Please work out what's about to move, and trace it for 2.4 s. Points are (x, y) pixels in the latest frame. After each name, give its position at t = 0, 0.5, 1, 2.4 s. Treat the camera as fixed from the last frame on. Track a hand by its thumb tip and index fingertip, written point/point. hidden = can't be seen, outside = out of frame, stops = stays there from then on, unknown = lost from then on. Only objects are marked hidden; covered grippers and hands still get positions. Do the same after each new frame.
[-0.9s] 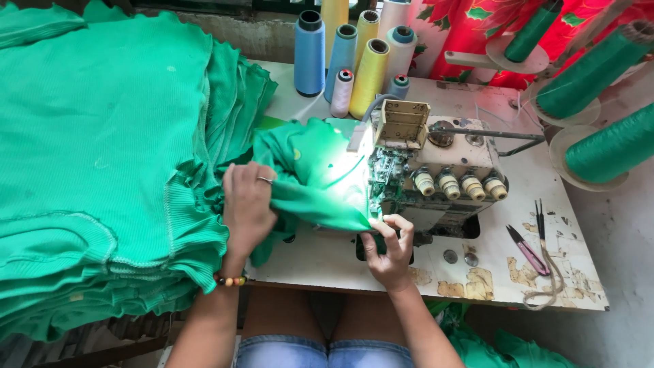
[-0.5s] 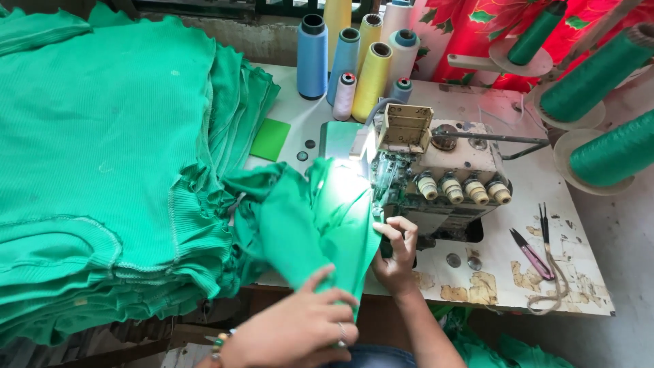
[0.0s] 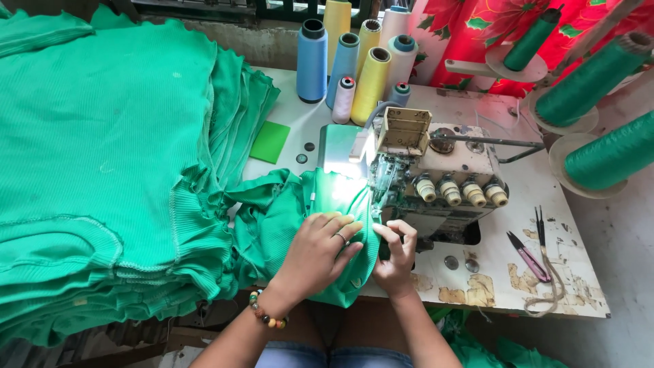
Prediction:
green ribbed garment: (301, 230) (306, 223) (312, 218) (315, 215)
left hand: (361, 246)/(361, 228) (357, 221)/(354, 210) (350, 221)/(346, 208) (369, 265)/(349, 243)

